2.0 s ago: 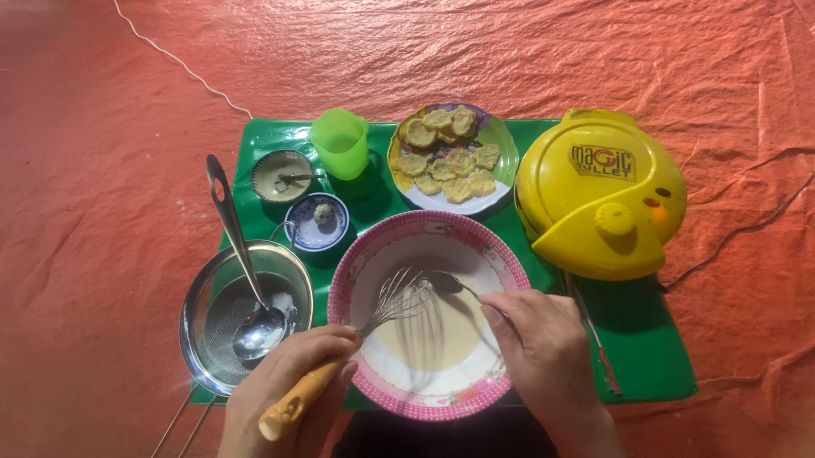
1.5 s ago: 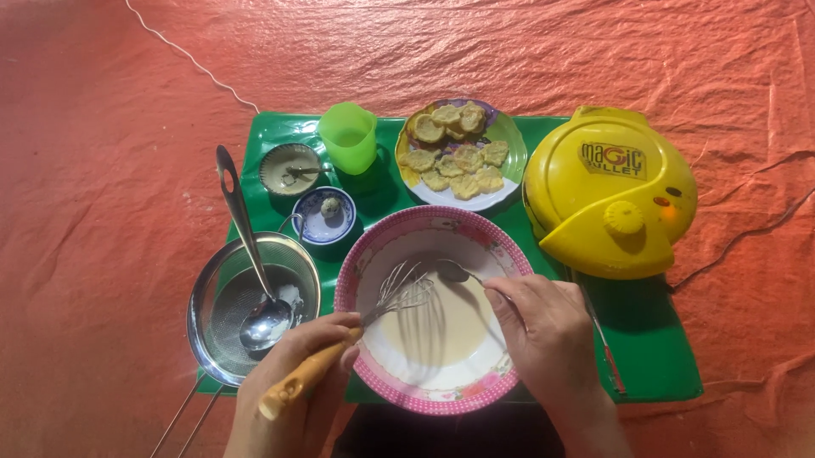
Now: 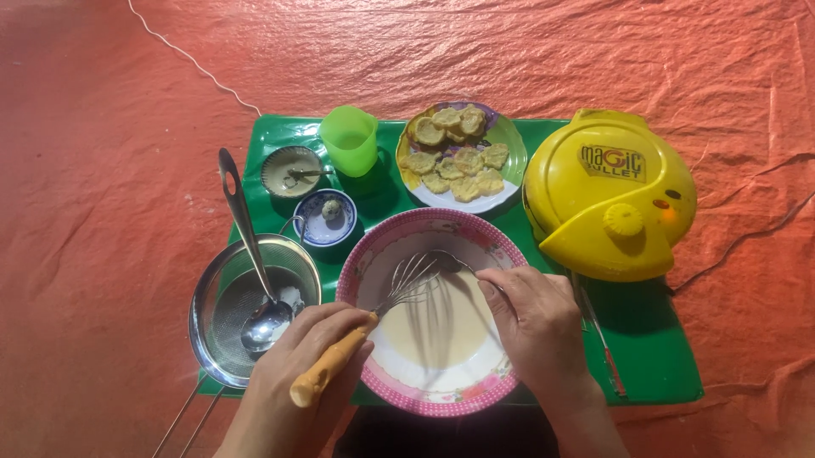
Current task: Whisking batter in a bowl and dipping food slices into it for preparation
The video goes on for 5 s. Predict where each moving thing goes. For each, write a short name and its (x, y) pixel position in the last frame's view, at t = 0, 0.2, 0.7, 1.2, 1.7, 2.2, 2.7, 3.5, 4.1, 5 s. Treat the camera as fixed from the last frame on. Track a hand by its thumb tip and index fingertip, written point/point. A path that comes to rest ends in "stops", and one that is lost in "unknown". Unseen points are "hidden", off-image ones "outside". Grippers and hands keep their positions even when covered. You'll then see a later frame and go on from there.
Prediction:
wire whisk with wooden handle: (368, 323) (364, 322) (359, 323) (359, 323) (362, 323) (354, 327) (337, 339) (350, 324) (378, 330) (345, 325)
small metal spoon: (476, 274) (477, 273) (478, 273) (480, 275) (474, 278) (485, 280) (494, 305) (530, 303) (501, 279) (512, 278)
left hand: (364, 354)/(368, 314) (360, 356)/(362, 314) (352, 351)/(355, 315) (353, 353)/(355, 309) (357, 344)/(355, 313) (352, 350)/(348, 315) (336, 353)/(333, 327) (354, 339)/(349, 318) (377, 344)/(374, 325) (348, 339)/(345, 323)
right hand: (480, 288)/(480, 275) (479, 287)/(479, 275) (480, 287)/(480, 275) (484, 290)/(486, 277) (473, 293)/(473, 280) (493, 294)/(494, 284) (519, 296)/(517, 293) (561, 291)/(553, 291) (525, 288)/(520, 278) (545, 284)/(537, 274)

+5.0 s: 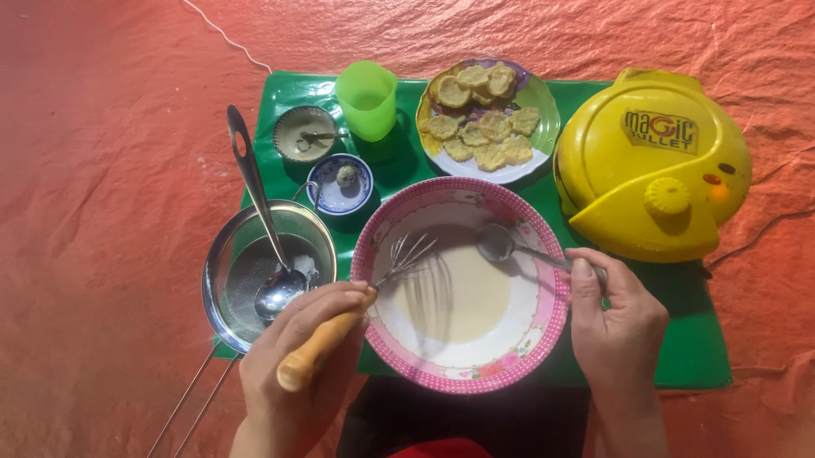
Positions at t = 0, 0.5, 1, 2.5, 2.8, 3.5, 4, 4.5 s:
wire whisk with wooden handle: (362, 303) (366, 304) (351, 299) (399, 324) (370, 293) (383, 322) (331, 336) (389, 309)
small metal spoon: (542, 256) (533, 252) (536, 253) (511, 248) (516, 243) (490, 250) (528, 274) (511, 250)
left hand: (365, 318)/(363, 302) (368, 322)/(364, 304) (352, 319)/(348, 304) (397, 334)/(399, 320) (368, 316)/(368, 297) (383, 341)/(380, 322) (329, 356)/(324, 337) (385, 328)/(384, 314)
right hand: (580, 264)/(571, 253) (566, 262)/(560, 252) (572, 263)/(565, 253) (535, 258)/(530, 248) (544, 258)/(541, 248) (511, 264)/(505, 254) (568, 272)/(564, 265) (545, 263)/(540, 254)

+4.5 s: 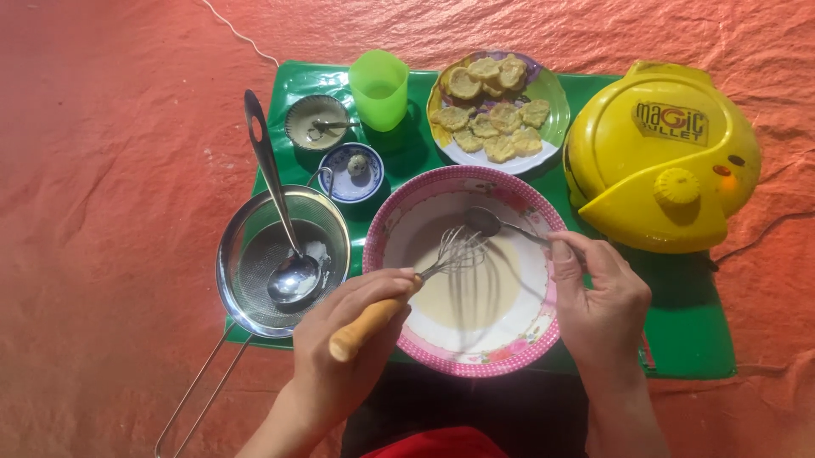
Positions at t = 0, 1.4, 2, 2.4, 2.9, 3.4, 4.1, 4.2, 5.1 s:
wire whisk with wooden handle: (410, 284) (444, 300) (430, 292) (435, 286) (443, 299) (389, 281) (418, 289) (408, 283) (413, 290)
small metal spoon: (525, 234) (509, 253) (520, 239) (521, 226) (507, 236) (533, 245) (515, 256) (508, 251) (526, 257)
left hand: (405, 303)/(405, 288) (441, 314)/(445, 282) (426, 309)/(434, 280) (436, 303)/(439, 272) (440, 312)/(449, 287) (393, 293)/(392, 269) (419, 306)/(422, 278) (408, 302)/(409, 275) (411, 301)/(412, 278)
right hand: (559, 246)/(553, 238) (510, 246)/(514, 250) (529, 230)/(530, 230) (532, 224)/(533, 223) (520, 235)/(519, 233) (563, 244)/(557, 239) (535, 250)/(530, 246) (522, 247)/(520, 244) (573, 236)/(559, 240)

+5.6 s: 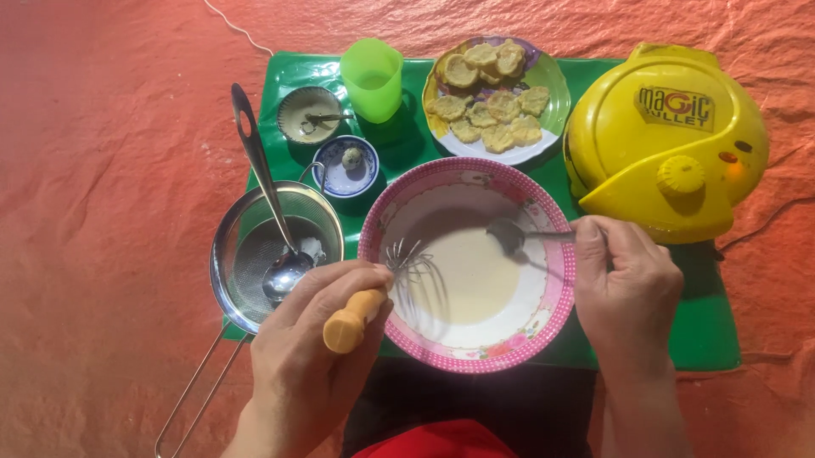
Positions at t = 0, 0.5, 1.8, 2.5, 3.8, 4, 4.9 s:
wire whisk with wooden handle: (379, 288) (387, 276) (405, 306) (366, 283) (399, 292) (415, 292) (412, 301)
small metal spoon: (548, 235) (527, 221) (521, 257) (553, 246) (539, 223) (527, 213) (546, 241)
left hand: (383, 302)/(381, 277) (388, 290)/(390, 267) (402, 315)/(406, 296) (369, 292)/(371, 272) (396, 304)/(396, 284) (409, 307)/(413, 284) (408, 314)/(413, 292)
right hand: (588, 223)/(578, 228) (555, 224)/(550, 215) (555, 235)/(547, 245) (578, 220)/(581, 237) (585, 212)/(578, 208) (565, 208)/(559, 204) (588, 227)/(577, 227)

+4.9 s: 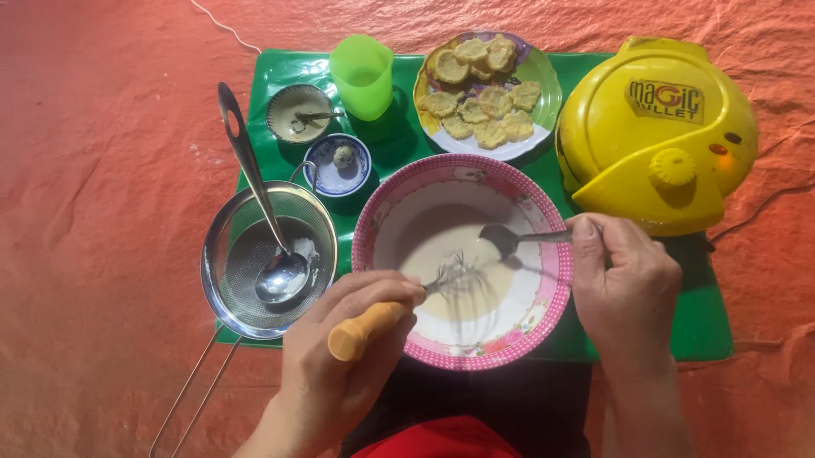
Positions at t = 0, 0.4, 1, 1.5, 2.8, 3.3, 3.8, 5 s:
wire whisk with wooden handle: (407, 300) (377, 280) (416, 259) (430, 252) (369, 295) (371, 298) (414, 304) (396, 262)
small metal spoon: (541, 237) (522, 213) (522, 214) (498, 214) (553, 266) (506, 259) (520, 240) (539, 227)
left hand: (403, 313)/(408, 291) (379, 291)/(382, 272) (419, 276)/(422, 252) (425, 274)/(431, 248) (369, 308)/(371, 281) (376, 312)/(373, 285) (412, 313)/(412, 290) (398, 273)/(396, 249)
right hand: (582, 222)/(571, 221) (549, 216)/(543, 205) (535, 228)/(530, 217) (499, 232)/(496, 218) (594, 240)/(585, 248) (541, 239)/(534, 239) (557, 234)/(554, 229) (579, 234)/(565, 224)

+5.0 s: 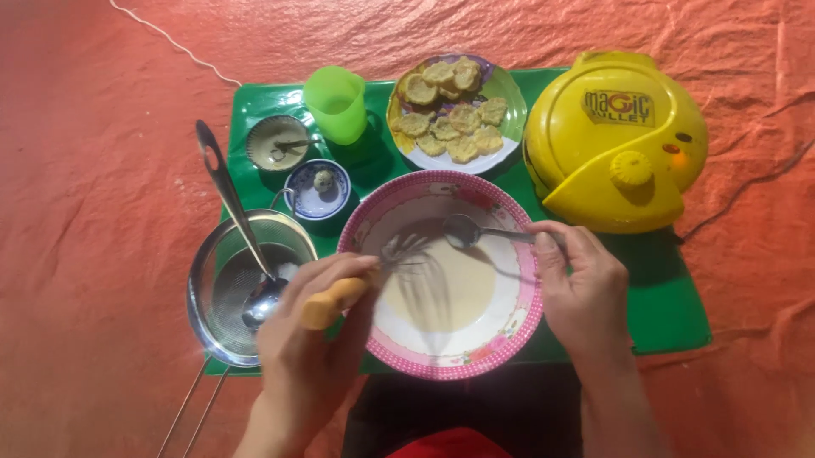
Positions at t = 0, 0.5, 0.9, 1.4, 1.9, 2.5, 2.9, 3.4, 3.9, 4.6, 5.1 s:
wire whisk with wooden handle: (367, 277) (382, 300) (365, 298) (373, 312) (365, 319) (348, 310) (374, 314) (377, 313) (373, 281) (360, 294) (378, 298)
small metal spoon: (506, 234) (495, 239) (481, 232) (494, 243) (482, 237) (500, 236) (503, 245) (477, 252) (509, 220) (512, 273) (503, 246)
left hand: (370, 288)/(365, 266) (379, 307)/(379, 292) (372, 316)/(370, 297) (376, 320)/(372, 305) (371, 322)/(368, 308) (360, 322)/(352, 307) (378, 324)/(376, 310) (384, 320)/(378, 302) (382, 292)/(373, 266) (370, 301)/(361, 278) (384, 307)/(379, 287)
right hand: (542, 237)/(529, 229) (535, 239)/(521, 234) (518, 238)/(505, 232) (527, 244)/(516, 240) (517, 238)/(509, 232) (536, 236)/(529, 231) (542, 242)/(534, 237) (499, 249)/(497, 243) (548, 214)/(540, 210) (568, 258)/(552, 257) (566, 271)/(556, 264)

